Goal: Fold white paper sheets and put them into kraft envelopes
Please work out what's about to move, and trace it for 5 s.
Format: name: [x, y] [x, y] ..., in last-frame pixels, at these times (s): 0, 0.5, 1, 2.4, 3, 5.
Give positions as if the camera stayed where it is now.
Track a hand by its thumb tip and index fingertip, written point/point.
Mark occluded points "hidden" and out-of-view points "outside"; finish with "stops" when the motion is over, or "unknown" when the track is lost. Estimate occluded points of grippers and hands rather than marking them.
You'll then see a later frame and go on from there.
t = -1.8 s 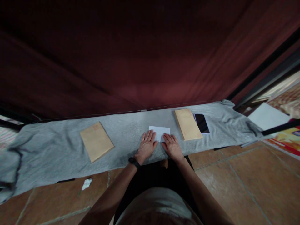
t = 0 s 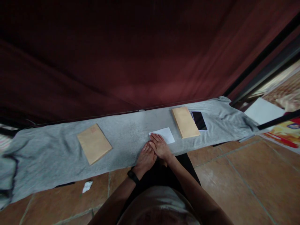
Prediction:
kraft envelope: [94, 144] [94, 144] [94, 144] [139, 144] [144, 149] [152, 157]
left hand: [155, 153]/[156, 145] [155, 152]/[155, 141] [130, 150]/[126, 141] [157, 160]/[155, 144] [149, 160]/[152, 140] [145, 164]/[155, 149]
right hand: [151, 143]/[149, 137] [161, 139]/[161, 131] [163, 139]/[165, 131] [156, 145]/[152, 145] [161, 149]/[157, 147] [151, 157]/[157, 143]

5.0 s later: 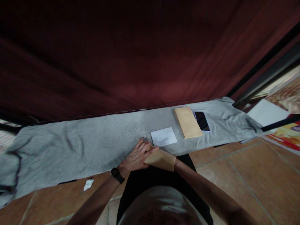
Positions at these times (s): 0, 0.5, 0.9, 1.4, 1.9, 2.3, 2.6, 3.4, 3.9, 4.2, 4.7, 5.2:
folded white paper: [164, 137] [164, 137] [164, 137] [164, 137] [163, 137] [163, 137] [168, 133] [164, 140] [159, 141] [158, 141] hidden hidden
kraft envelope: [155, 157] [153, 157] [149, 151] [147, 148] [137, 146] [135, 146] [134, 146] [134, 147] [135, 147] [136, 147] [140, 146] [141, 146]
left hand: [147, 163]/[157, 148] [148, 163]/[157, 149] [145, 160]/[151, 143] [151, 157]/[152, 139] [141, 154]/[141, 135] [139, 154]/[139, 135] [139, 155]/[138, 136] [140, 156]/[139, 137] [141, 157]/[140, 137] [141, 157]/[141, 137] [144, 157]/[145, 136] [145, 156]/[146, 136]

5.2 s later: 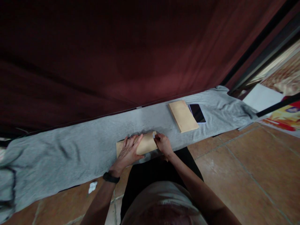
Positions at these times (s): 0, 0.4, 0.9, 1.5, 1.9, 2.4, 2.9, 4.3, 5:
kraft envelope: [137, 145] [138, 145] [146, 129] [153, 124] stops
left hand: [143, 155]/[142, 135] [143, 154]/[143, 135] [142, 138]/[138, 126] [154, 138]/[147, 130] [151, 144]/[150, 134] [150, 145]/[153, 139] [152, 127]/[153, 120] [161, 152]/[162, 141] [155, 141]/[157, 133]
right hand: [155, 139]/[154, 139] [156, 139]/[156, 134] [159, 133]/[160, 135] [162, 136]/[163, 137] [160, 140]/[160, 141] [166, 141]/[165, 137] [162, 142]/[158, 137] [163, 146]/[159, 142] [163, 145]/[160, 142]

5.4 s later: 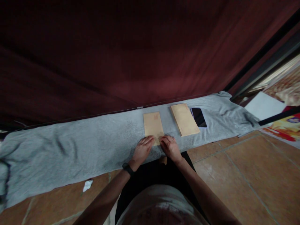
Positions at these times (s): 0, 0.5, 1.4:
left hand: [152, 145]/[156, 140] [149, 145]/[152, 137] [147, 144]/[146, 141]
right hand: [162, 142]/[160, 141] [157, 152]/[155, 142] [156, 153]/[155, 143]

